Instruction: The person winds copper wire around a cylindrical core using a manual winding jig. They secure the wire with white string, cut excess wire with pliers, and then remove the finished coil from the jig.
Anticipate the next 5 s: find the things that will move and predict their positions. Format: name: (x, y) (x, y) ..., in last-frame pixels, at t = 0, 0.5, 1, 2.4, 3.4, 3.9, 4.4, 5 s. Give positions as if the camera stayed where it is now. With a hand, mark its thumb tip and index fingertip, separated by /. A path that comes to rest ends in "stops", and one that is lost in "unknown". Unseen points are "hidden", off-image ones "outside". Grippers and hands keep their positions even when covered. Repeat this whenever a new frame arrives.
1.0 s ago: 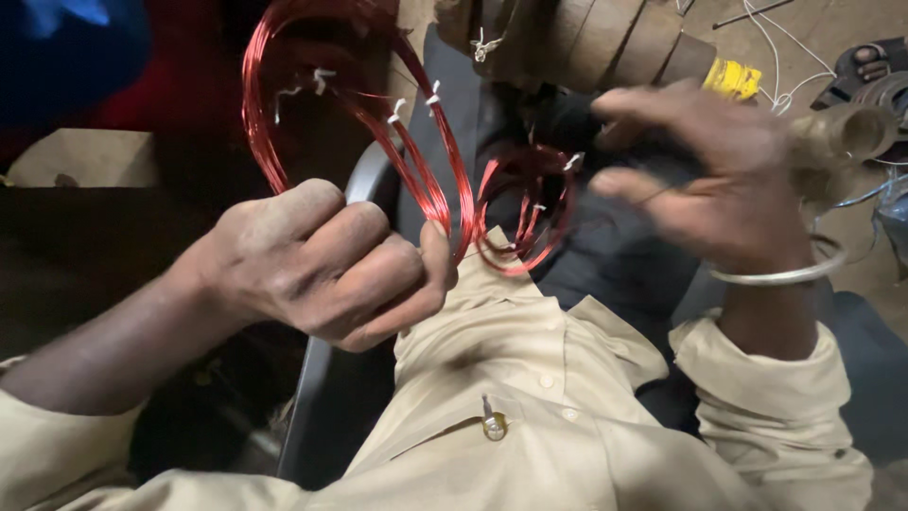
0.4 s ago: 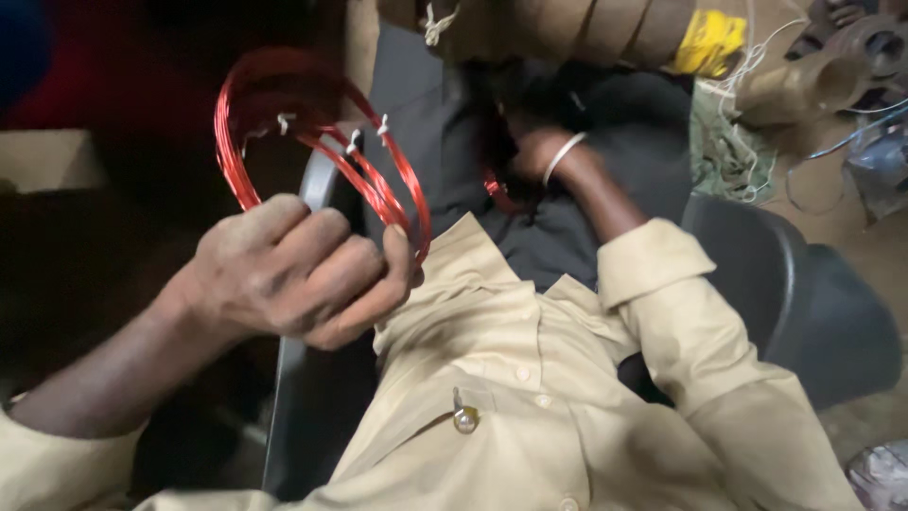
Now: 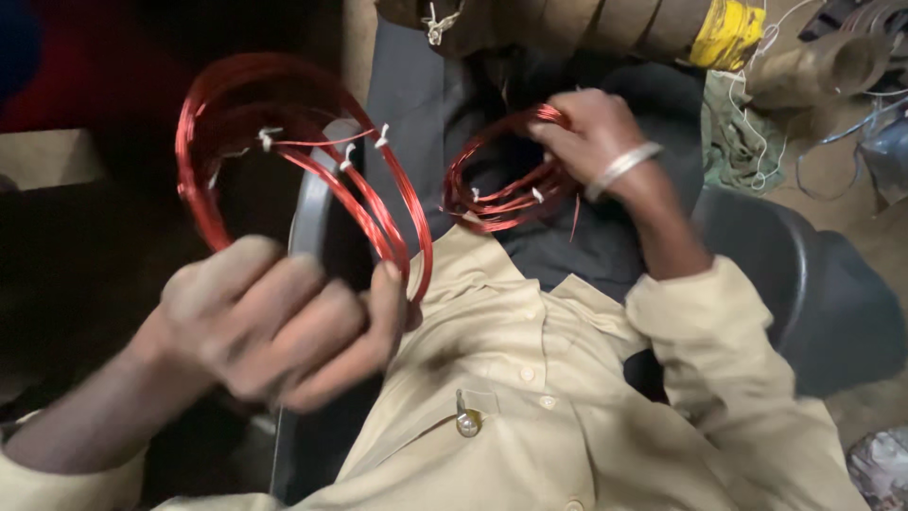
red copper wire coil bundle: (302, 185) (336, 236) (453, 324) (455, 263) (465, 213) (459, 239) (438, 207) (465, 198)
red copper wire coil bundle: (511, 170) (437, 216) (373, 208) stops
left hand: (371, 272)/(383, 267) (419, 359)/(410, 331) outside/(440, 392) (420, 210)/(423, 211) (438, 284)/(443, 241) (413, 249)/(422, 246) (411, 235)/(424, 240) (446, 231)/(457, 232)
right hand: (537, 132)/(545, 132) (472, 177)/(474, 157) (473, 322)/(422, 139) (444, 233)/(414, 190) (446, 158)/(429, 169) (406, 219)/(394, 208) (513, 209)/(482, 187) (485, 231)/(472, 216)

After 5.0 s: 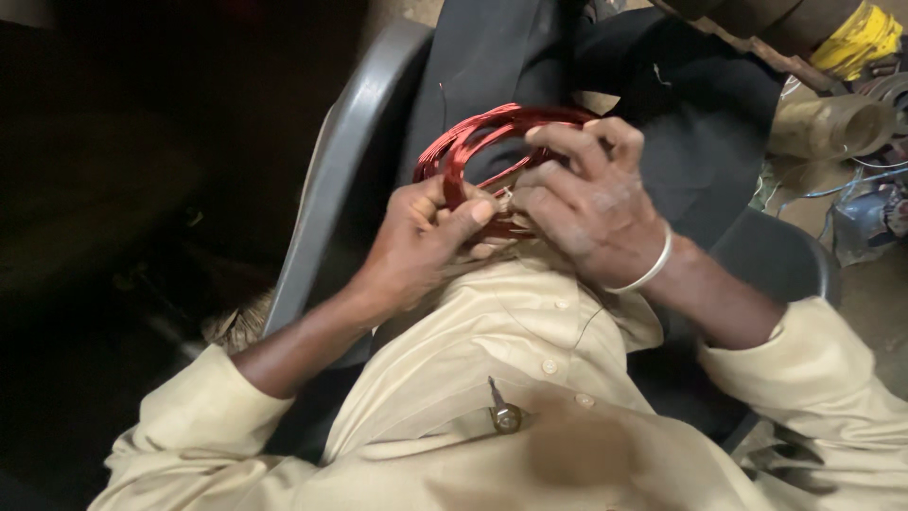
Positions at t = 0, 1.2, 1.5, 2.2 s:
red copper wire coil bundle: (514, 173) (488, 204) (483, 210) (517, 193)
left hand: (486, 203)/(493, 207) (455, 232)/(428, 237) (450, 227)/(435, 216) (523, 289)/(453, 91)
right hand: (526, 213)/(517, 194) (530, 202)/(554, 137) (516, 199)/(523, 128) (542, 168)/(521, 145)

